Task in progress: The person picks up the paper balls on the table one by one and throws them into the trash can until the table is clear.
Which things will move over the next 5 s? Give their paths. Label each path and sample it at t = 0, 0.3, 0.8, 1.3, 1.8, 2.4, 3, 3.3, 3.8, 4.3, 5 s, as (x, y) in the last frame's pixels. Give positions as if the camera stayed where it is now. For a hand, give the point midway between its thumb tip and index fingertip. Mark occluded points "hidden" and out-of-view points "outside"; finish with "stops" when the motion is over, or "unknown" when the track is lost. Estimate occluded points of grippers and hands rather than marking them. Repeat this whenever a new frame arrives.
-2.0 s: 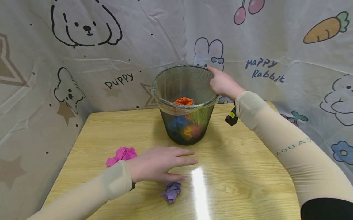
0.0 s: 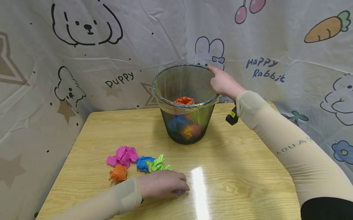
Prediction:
purple crumpled paper ball: (179, 192) (184, 189) (185, 178) (185, 165) (186, 151) (192, 130) (182, 94) (178, 88) (178, 88) (178, 89) (178, 103)
left hand: (180, 190) (185, 187) (186, 177) (187, 164) (187, 151) (196, 132) (187, 99) (182, 91) (181, 91) (182, 90) (185, 86)

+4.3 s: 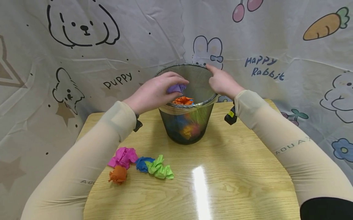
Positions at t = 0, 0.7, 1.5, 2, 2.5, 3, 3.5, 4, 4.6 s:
purple crumpled paper ball: (176, 89) (176, 103) stops
green crumpled paper ball: (160, 169) (160, 169) (160, 169) (160, 169) (160, 169) (160, 169) (166, 171) (165, 170) (169, 169)
left hand: (180, 90) (183, 86) (201, 114) (199, 151) (184, 164) (171, 168) (168, 167) (169, 169) (172, 167)

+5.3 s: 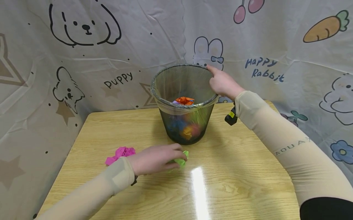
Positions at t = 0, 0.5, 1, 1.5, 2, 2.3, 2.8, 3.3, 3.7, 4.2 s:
green crumpled paper ball: (181, 160) (187, 156) (197, 145) (202, 126) (201, 102) (193, 84) (181, 78) (186, 85) (189, 88) (194, 122)
left hand: (179, 163) (184, 160) (194, 150) (202, 131) (200, 106) (194, 89) (184, 80) (189, 85) (191, 87) (187, 83)

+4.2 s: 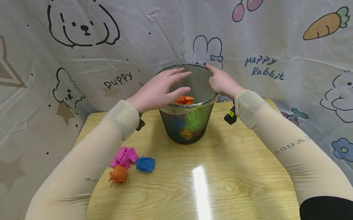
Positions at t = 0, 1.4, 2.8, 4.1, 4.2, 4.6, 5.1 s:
blue crumpled paper ball: (146, 164) (146, 164) (150, 170) (151, 160) (151, 158) (148, 150) (143, 138)
left hand: (186, 83) (150, 126) (152, 169) (154, 159) (154, 158) (151, 151) (146, 139)

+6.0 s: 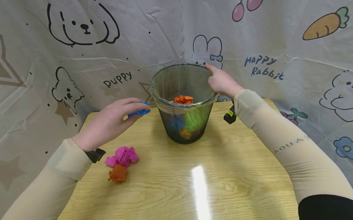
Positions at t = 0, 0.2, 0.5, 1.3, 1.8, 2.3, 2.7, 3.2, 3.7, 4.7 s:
blue crumpled paper ball: (140, 111) (143, 100) (150, 90) (165, 79) (175, 82) (178, 85) (186, 119) stops
left hand: (143, 114) (145, 104) (153, 93) (168, 82) (177, 83) (181, 84) (183, 83) (171, 79) (151, 84) (128, 135)

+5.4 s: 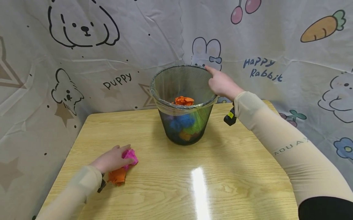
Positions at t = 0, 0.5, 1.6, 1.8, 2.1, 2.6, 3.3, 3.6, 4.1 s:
pink crumpled paper ball: (130, 158) (132, 158) (127, 142) (127, 137) (126, 129) (126, 113) (130, 94) (136, 86) (149, 77)
left hand: (131, 152) (134, 153) (128, 140) (128, 133) (127, 125) (126, 110) (130, 91) (136, 84) (148, 75)

